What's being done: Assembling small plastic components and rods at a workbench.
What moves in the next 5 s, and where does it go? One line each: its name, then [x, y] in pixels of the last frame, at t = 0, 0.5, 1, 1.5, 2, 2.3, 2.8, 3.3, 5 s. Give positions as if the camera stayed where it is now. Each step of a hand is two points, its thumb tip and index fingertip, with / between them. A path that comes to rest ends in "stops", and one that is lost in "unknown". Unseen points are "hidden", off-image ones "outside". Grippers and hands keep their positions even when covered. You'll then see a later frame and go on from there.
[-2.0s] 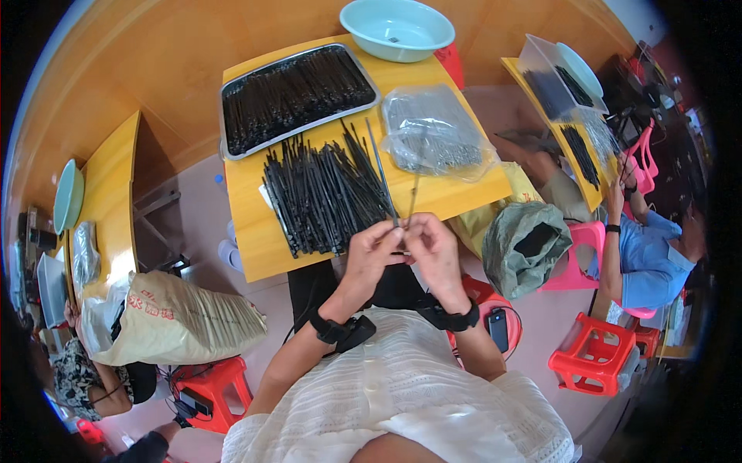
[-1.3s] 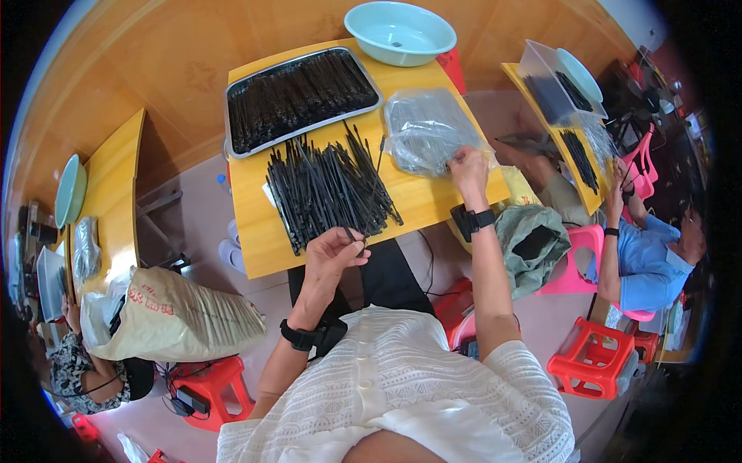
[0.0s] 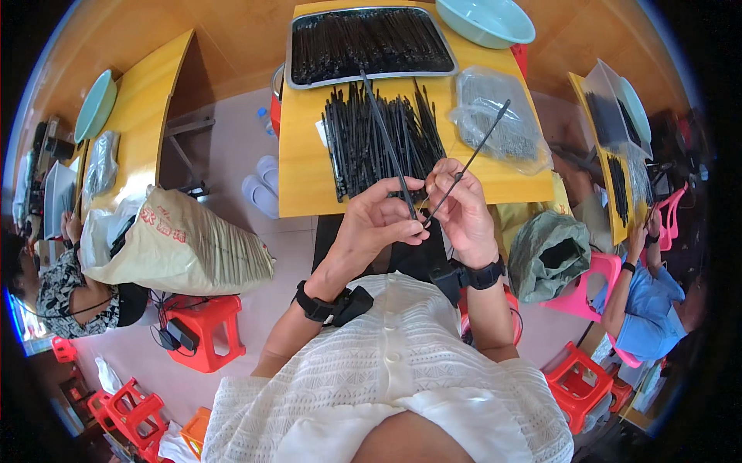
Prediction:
black hinged plastic rod: [402, 183] [401, 185] [397, 185] [394, 185] [391, 184] [385, 185] [410, 191] stops
thin silver metal wire: hidden hidden hidden [424, 191] [429, 166] [425, 135] [425, 155] [428, 159] [425, 160]
right hand: [441, 178]/[441, 173] [436, 184]/[433, 175] [435, 183]/[431, 177] [435, 182]/[432, 172] [428, 181]/[425, 172] [430, 171]/[420, 167] [428, 167]/[418, 167] [425, 171]/[429, 156] [415, 183]/[420, 164]

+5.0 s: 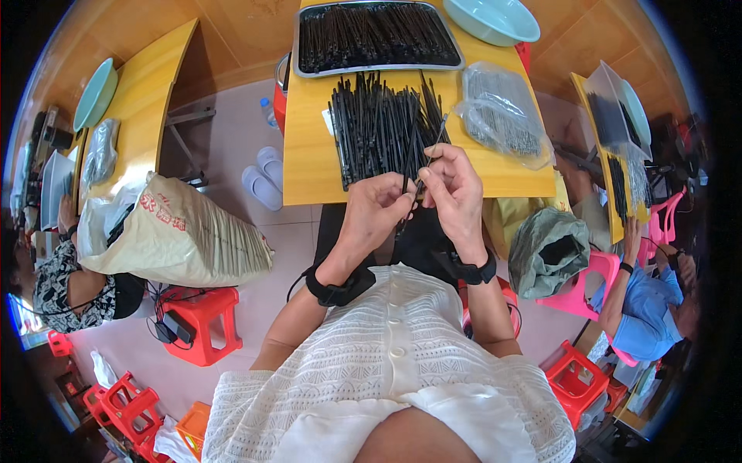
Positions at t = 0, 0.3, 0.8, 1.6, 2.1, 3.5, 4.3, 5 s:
black hinged plastic rod: [417, 178] [422, 168] [427, 164] [426, 159] [409, 144] hidden hidden hidden
black hinged plastic rod: hidden hidden hidden hidden hidden hidden [481, 205] [411, 160]
left hand: [411, 196]/[413, 200] [412, 196]/[413, 196] [411, 195]/[410, 190] [409, 185]/[406, 185] [411, 178]/[414, 166] [325, 119]/[327, 114] [412, 203]/[416, 204] [417, 189]/[420, 192]
right hand: [423, 172]/[428, 154] [428, 165]/[435, 133] [435, 162]/[454, 119] [431, 157]/[457, 110] [453, 129]/[443, 119] [471, 170]/[471, 165] [504, 249]/[505, 228] [448, 208]/[458, 184]

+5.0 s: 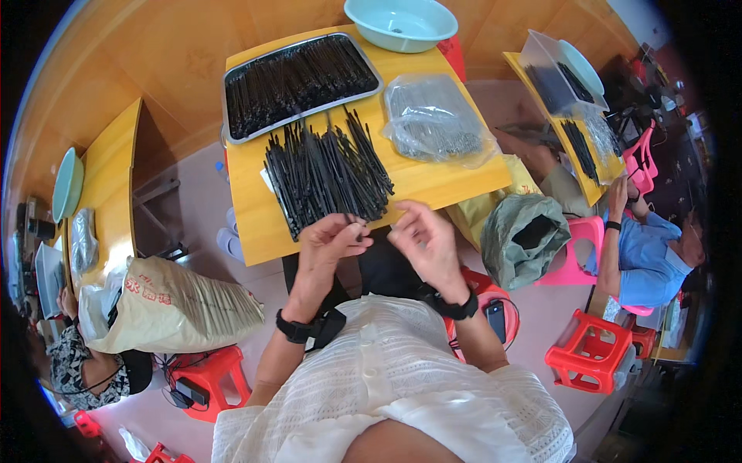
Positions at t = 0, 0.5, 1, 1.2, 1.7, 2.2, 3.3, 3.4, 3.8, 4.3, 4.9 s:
black hinged plastic rod: [344, 199] [320, 205] [320, 207] [317, 208] [325, 208] [333, 213] [327, 216] [326, 217] [326, 218] [322, 223] [324, 224]
thin silver metal wire: hidden hidden hidden hidden [462, 167] [371, 185] [352, 183] [352, 184] [352, 184] [363, 198] [346, 177]
left hand: [356, 226]/[361, 227] [347, 236]/[343, 233] [345, 239]/[341, 234] [341, 240]/[337, 235] [345, 239]/[341, 230] [358, 247]/[349, 216] [351, 254]/[341, 211] [351, 255]/[341, 212] [350, 256]/[338, 214] [341, 244]/[339, 239] [344, 242]/[342, 242]
right hand: [393, 234]/[397, 208] [438, 138]/[444, 138] [443, 129]/[443, 135] [445, 134]/[446, 139] [472, 181]/[472, 185] [378, 197]/[375, 190] [356, 217]/[356, 218] [356, 218]/[355, 218] [354, 217]/[351, 216] [356, 215]/[353, 211] [350, 205]/[348, 196]

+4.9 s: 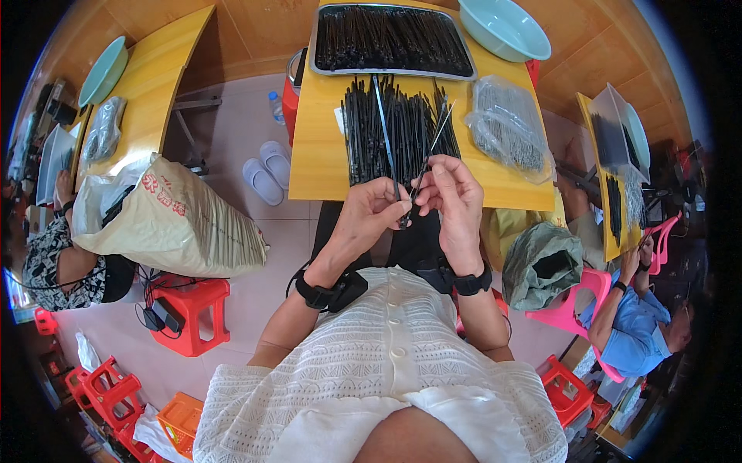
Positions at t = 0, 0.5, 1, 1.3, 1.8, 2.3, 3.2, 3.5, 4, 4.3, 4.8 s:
black hinged plastic rod: [395, 181] [394, 182] [402, 179] [402, 179] [408, 177] [408, 176] [410, 174] [412, 173] [415, 165] stops
right hand: [430, 171]/[427, 162] [433, 174]/[434, 163] [424, 166]/[424, 161] [424, 165]/[423, 161] [429, 162]/[433, 156] [431, 164]/[434, 154] [426, 171]/[431, 153] [427, 174]/[431, 157] [428, 164]/[430, 152] stops

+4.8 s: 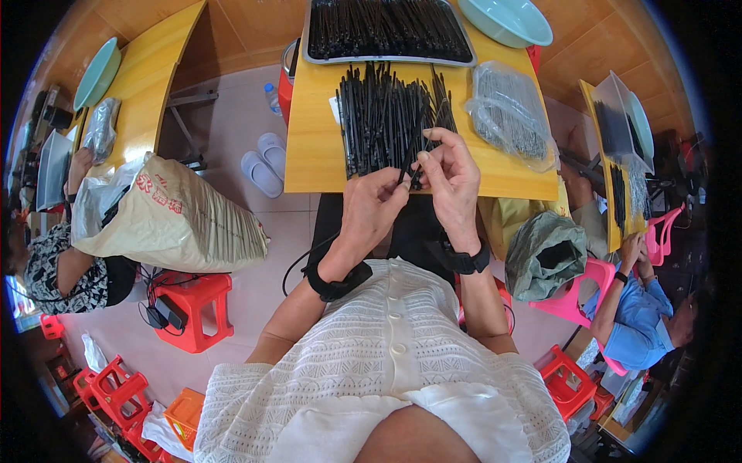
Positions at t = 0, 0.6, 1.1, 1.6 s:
black hinged plastic rod: [414, 155] [412, 158] [414, 153] [365, 111]
left hand: [402, 185]/[403, 188] [398, 188]/[398, 189] [399, 183]/[400, 187] [373, 151]/[370, 141]
right hand: [422, 156]/[427, 136] [417, 157]/[421, 138] [420, 153]/[429, 123] [469, 144]/[461, 137]

